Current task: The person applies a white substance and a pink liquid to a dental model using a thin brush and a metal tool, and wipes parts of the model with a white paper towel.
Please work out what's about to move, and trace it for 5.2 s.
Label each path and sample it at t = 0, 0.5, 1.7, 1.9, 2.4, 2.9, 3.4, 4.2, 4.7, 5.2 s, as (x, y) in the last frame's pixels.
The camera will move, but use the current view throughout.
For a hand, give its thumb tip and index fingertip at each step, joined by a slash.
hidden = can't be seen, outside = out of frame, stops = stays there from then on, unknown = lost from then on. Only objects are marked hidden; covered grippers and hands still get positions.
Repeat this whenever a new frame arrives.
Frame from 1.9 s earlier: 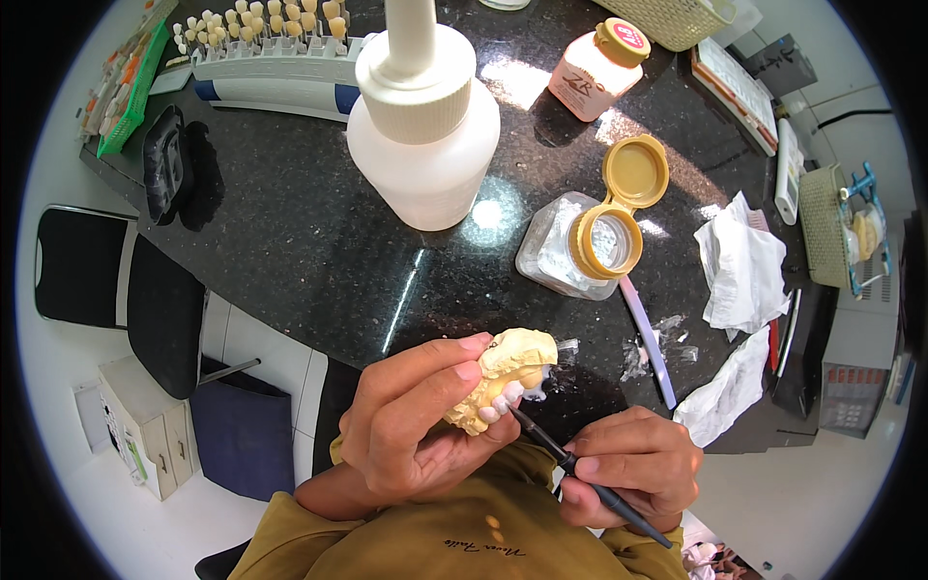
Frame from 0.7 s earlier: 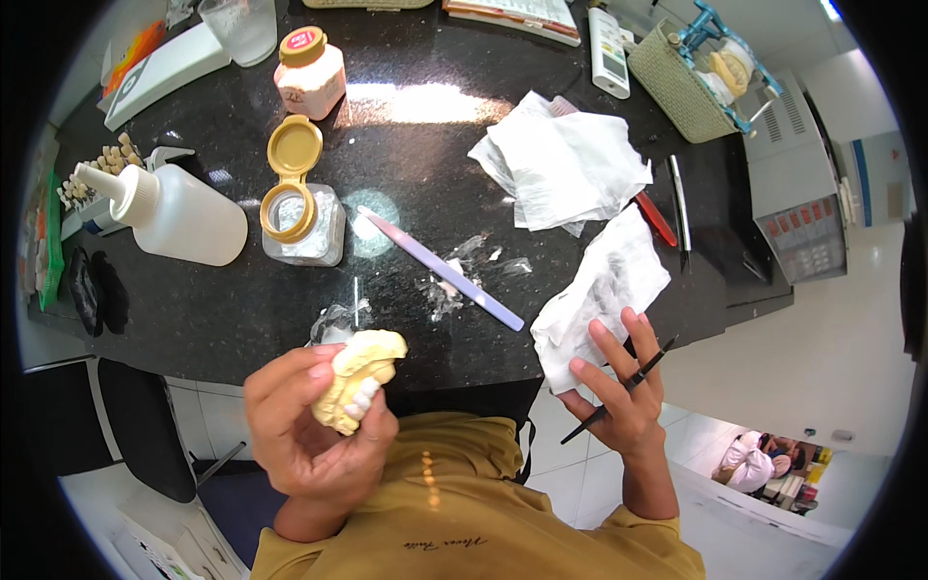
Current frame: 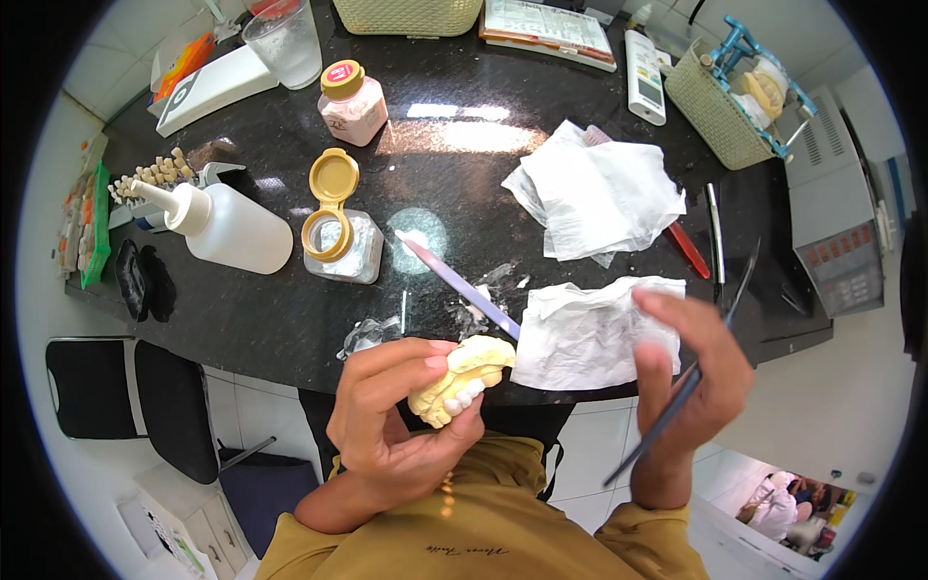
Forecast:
yellow dental model: (461, 378) (447, 379) (454, 407) (467, 399) (391, 382) (336, 359) (330, 357) (349, 362) (357, 359) (361, 359)
thin black brush: (686, 384) (645, 266) (601, 407) (647, 405) (783, 295) (519, 223) (528, 239) stops
silver metal tool: (716, 236) (716, 236) (716, 236) (716, 236) (716, 236) (716, 236) (716, 236) (586, 445) (460, 443) (461, 447)
white paper towel: (602, 194) (589, 175) (547, 332) (547, 335) (577, 200) stops
left hand: (477, 387)/(436, 360) (466, 398)/(414, 363) (503, 415)/(465, 364) (500, 411)/(467, 363) (409, 400)/(357, 360) (340, 377)/(305, 341) (339, 375)/(303, 339) (372, 373)/(318, 339) (380, 373)/(326, 343) (380, 377)/(326, 343)
right hand: (613, 336)/(646, 298) (625, 228)/(624, 207) (534, 418)/(506, 404) (573, 375)/(565, 344) (744, 198)/(743, 154) (555, 285)/(562, 250) (644, 243)/(654, 232) (530, 445)/(561, 406) (395, 416)/(413, 399) (396, 413)/(415, 406)

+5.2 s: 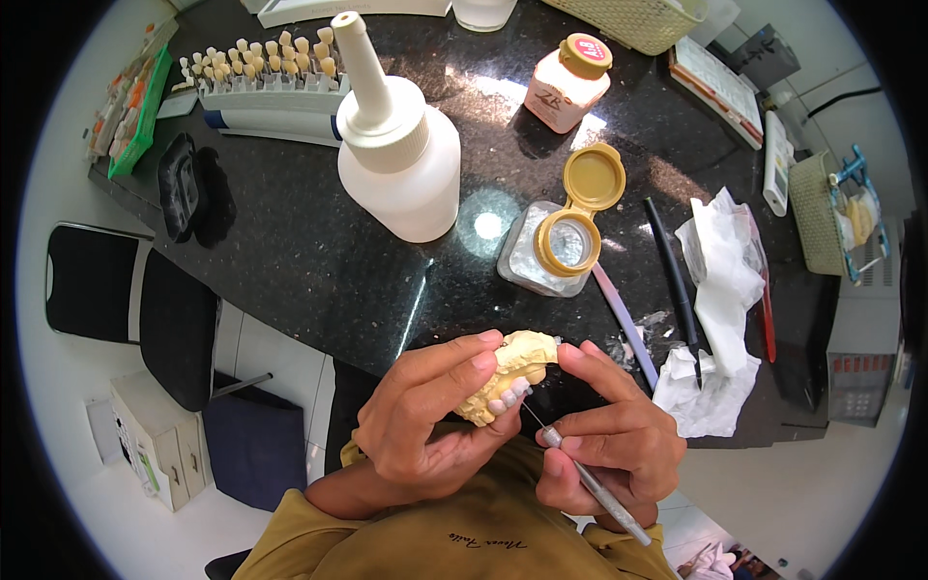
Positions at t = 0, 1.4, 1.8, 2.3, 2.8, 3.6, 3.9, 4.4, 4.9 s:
yellow dental model: (508, 374) hidden hidden (508, 376) (512, 376) (500, 376) (490, 387) (481, 376) (453, 382)
silver metal tool: (592, 480) (586, 478) (585, 479) (598, 481) (611, 482) (762, 471) (676, 266) (642, 271) (642, 271)

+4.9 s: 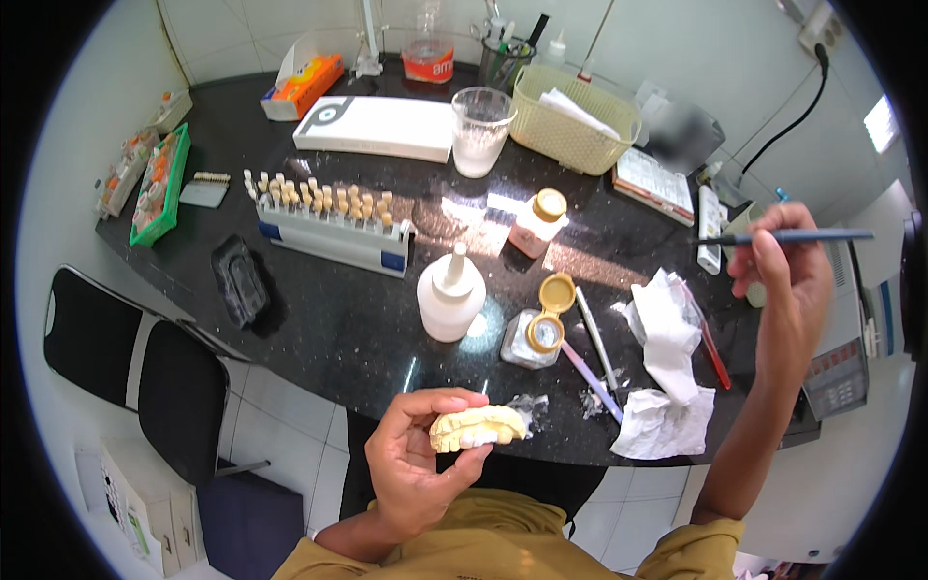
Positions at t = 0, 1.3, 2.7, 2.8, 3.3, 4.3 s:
yellow dental model: (477, 428) (442, 426) (484, 436) stops
thin black brush: (783, 236) (718, 463) (557, 474) (553, 477) stops
left hand: (486, 448)/(457, 402) (439, 430)/(441, 366) (471, 425)/(493, 405) (471, 426)/(493, 405) (475, 427)/(492, 403) (478, 429)/(494, 401)
right hand: (756, 224)/(753, 225) (709, 447)/(715, 439) (512, 485)/(534, 463) (512, 486)/(533, 464) (506, 477)/(530, 463) (502, 477)/(524, 462)

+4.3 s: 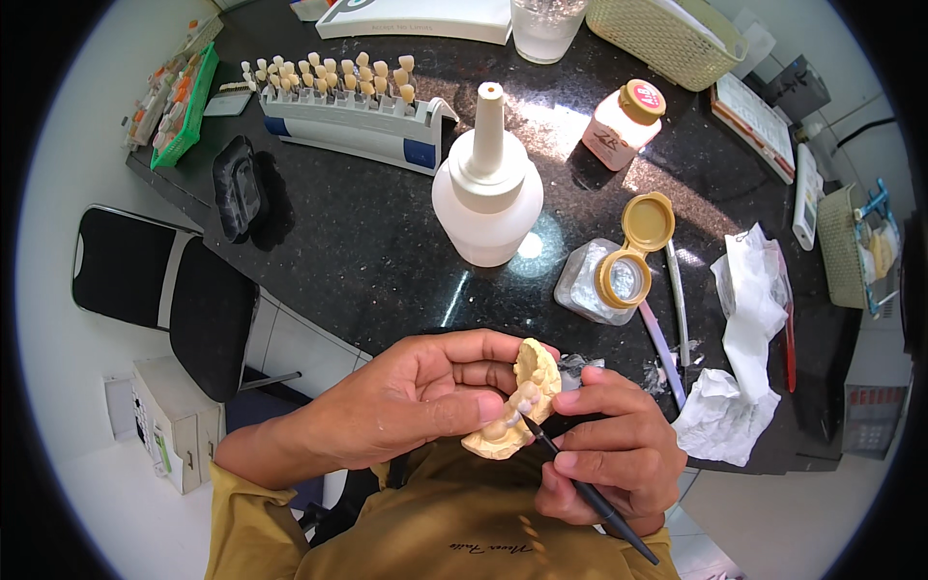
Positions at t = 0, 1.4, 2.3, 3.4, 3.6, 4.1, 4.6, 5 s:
thin black brush: (586, 489) (588, 483) (586, 483) (587, 481) (587, 480) (588, 481) (590, 480) (655, 474)
left hand: (508, 402)/(538, 353) (503, 391)/(534, 362) (503, 389)/(540, 368) (500, 391)/(539, 368) (501, 393)/(536, 367) (496, 389)/(534, 365) (494, 388)/(536, 366) (501, 398)/(529, 354)
right hand: (526, 465)/(558, 455) (533, 457)/(564, 448) (528, 459)/(557, 444) (528, 455)/(558, 441) (530, 452)/(558, 441) (529, 454)/(559, 440) (532, 453)/(559, 442) (601, 451)/(634, 433)

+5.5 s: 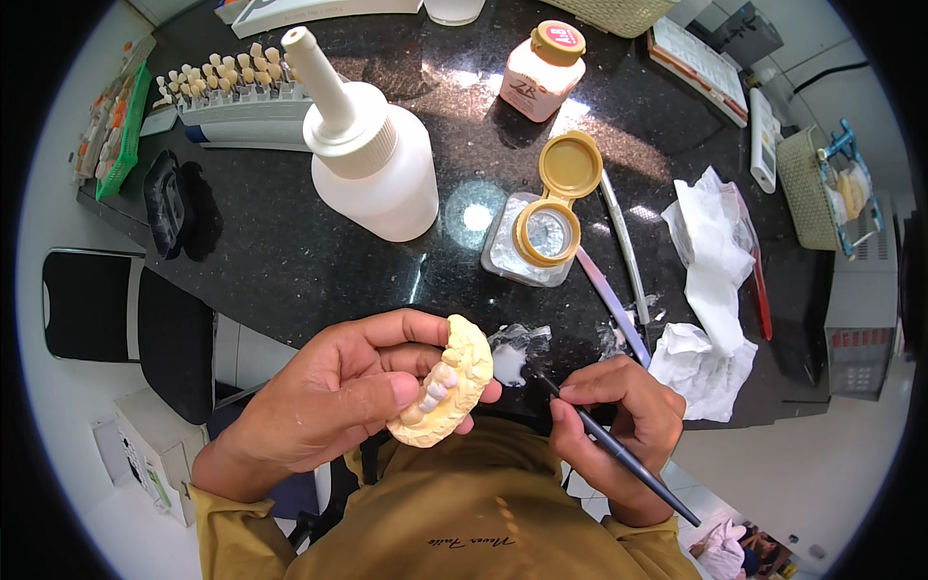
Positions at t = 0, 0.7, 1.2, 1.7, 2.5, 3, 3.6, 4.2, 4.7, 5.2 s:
thin black brush: (616, 449) (616, 447) (557, 475) (552, 470) (553, 471) (549, 469) (550, 468) (621, 447) stops
left hand: (422, 380)/(466, 334) (431, 384)/(470, 338) (434, 392)/(470, 338) (441, 398)/(469, 340) (439, 397)/(471, 341) (441, 399)/(472, 342) (438, 401)/(470, 343) (433, 391)/(465, 334) (432, 390)/(466, 337) (438, 396)/(468, 339)
right hand: (552, 404)/(571, 392) (550, 412)/(570, 398) (489, 458)/(526, 436) (484, 453)/(519, 436) (484, 453)/(516, 437) (483, 453)/(515, 437) (484, 454)/(511, 437) (556, 407)/(578, 403) (553, 402)/(572, 399) (544, 414)/(569, 407)

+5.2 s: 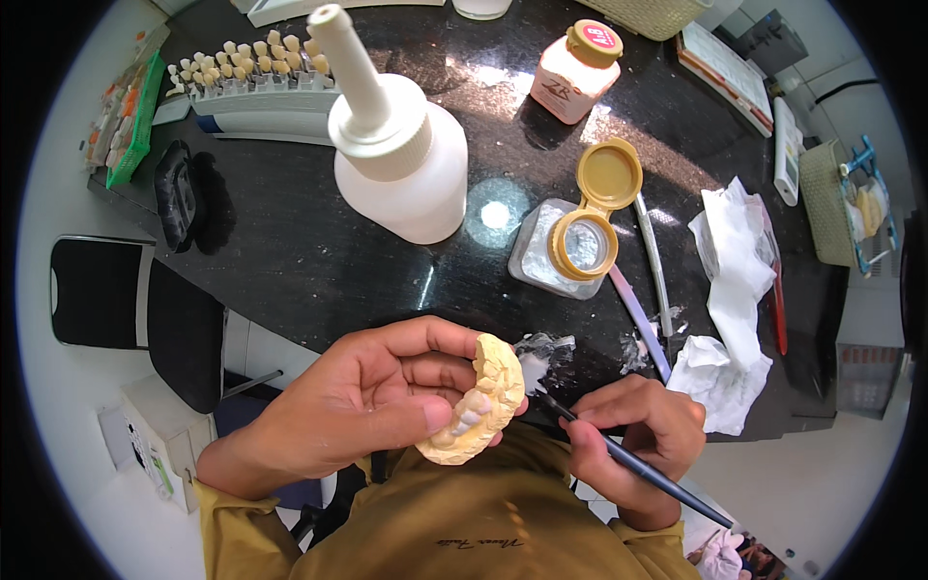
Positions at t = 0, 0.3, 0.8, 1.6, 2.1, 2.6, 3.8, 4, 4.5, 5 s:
thin black brush: (634, 460) (598, 499) (575, 488) stops
left hand: (460, 409)/(489, 346) (471, 422)/(492, 346) (465, 426)/(490, 350) (469, 425)/(490, 351) (467, 425)/(486, 351) (462, 424)/(486, 349) (468, 424)/(489, 348) (467, 427)/(488, 349) (468, 425)/(490, 349) (468, 418)/(490, 349)
right hand: (562, 424)/(588, 419) (535, 488)/(571, 476) (507, 474)/(539, 457) stops

